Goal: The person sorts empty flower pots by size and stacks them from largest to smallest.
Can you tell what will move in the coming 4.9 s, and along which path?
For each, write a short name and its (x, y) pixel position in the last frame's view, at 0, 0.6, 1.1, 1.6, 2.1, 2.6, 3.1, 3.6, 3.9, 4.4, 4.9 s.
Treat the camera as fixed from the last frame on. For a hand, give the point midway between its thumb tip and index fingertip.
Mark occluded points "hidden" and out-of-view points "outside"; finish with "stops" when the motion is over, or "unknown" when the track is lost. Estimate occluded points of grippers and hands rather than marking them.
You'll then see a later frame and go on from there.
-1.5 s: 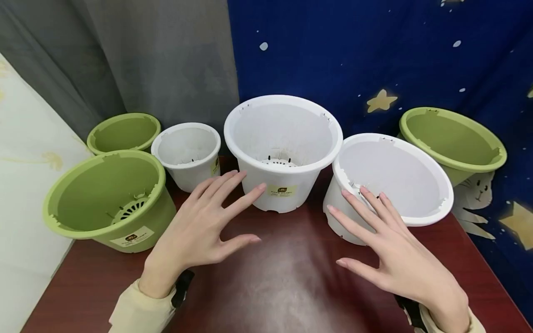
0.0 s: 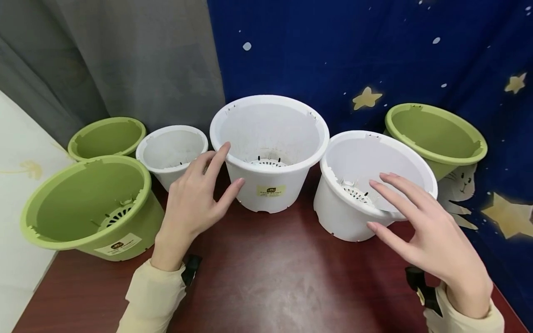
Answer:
medium white flower pot: (372, 184) (372, 184) (372, 184) (372, 184) (372, 184) (372, 184) (371, 183) (370, 182) (370, 181) (378, 179) (387, 176)
left hand: (230, 162) (223, 154) stops
right hand: (367, 206) (394, 183) (422, 167) (429, 166) (429, 170) (423, 176) (423, 177) (422, 177) (422, 176) (432, 176) (444, 177)

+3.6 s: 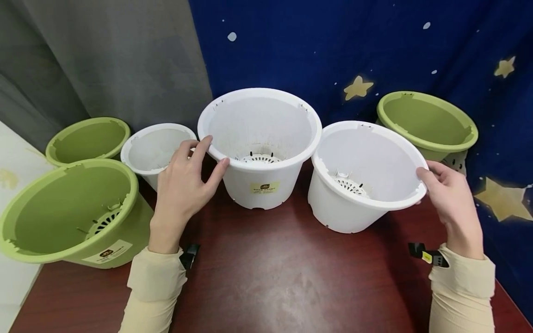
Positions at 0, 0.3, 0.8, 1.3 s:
medium white flower pot: (366, 175) (366, 173) (374, 171) (384, 168)
right hand: (416, 167) (416, 165) (426, 165) (438, 166)

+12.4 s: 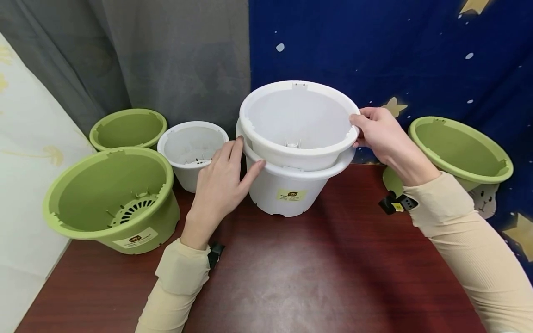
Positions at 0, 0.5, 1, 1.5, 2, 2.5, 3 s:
right hand: (345, 116) (339, 121) (339, 122) (337, 124) (336, 127) (340, 135) (341, 134)

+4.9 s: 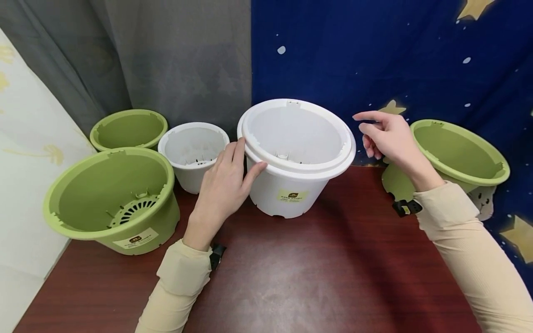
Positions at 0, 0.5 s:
right hand: (352, 120) (371, 116)

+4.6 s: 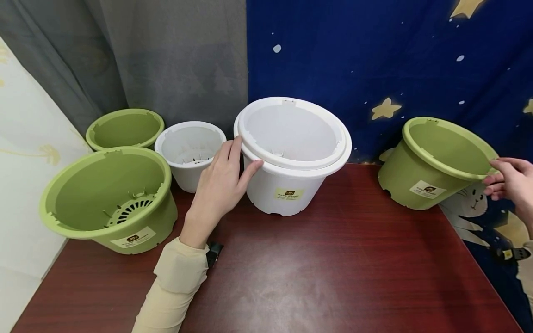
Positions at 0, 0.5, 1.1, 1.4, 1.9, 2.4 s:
right hand: (492, 160) (489, 169) (481, 172) (480, 171) (474, 171) (474, 174)

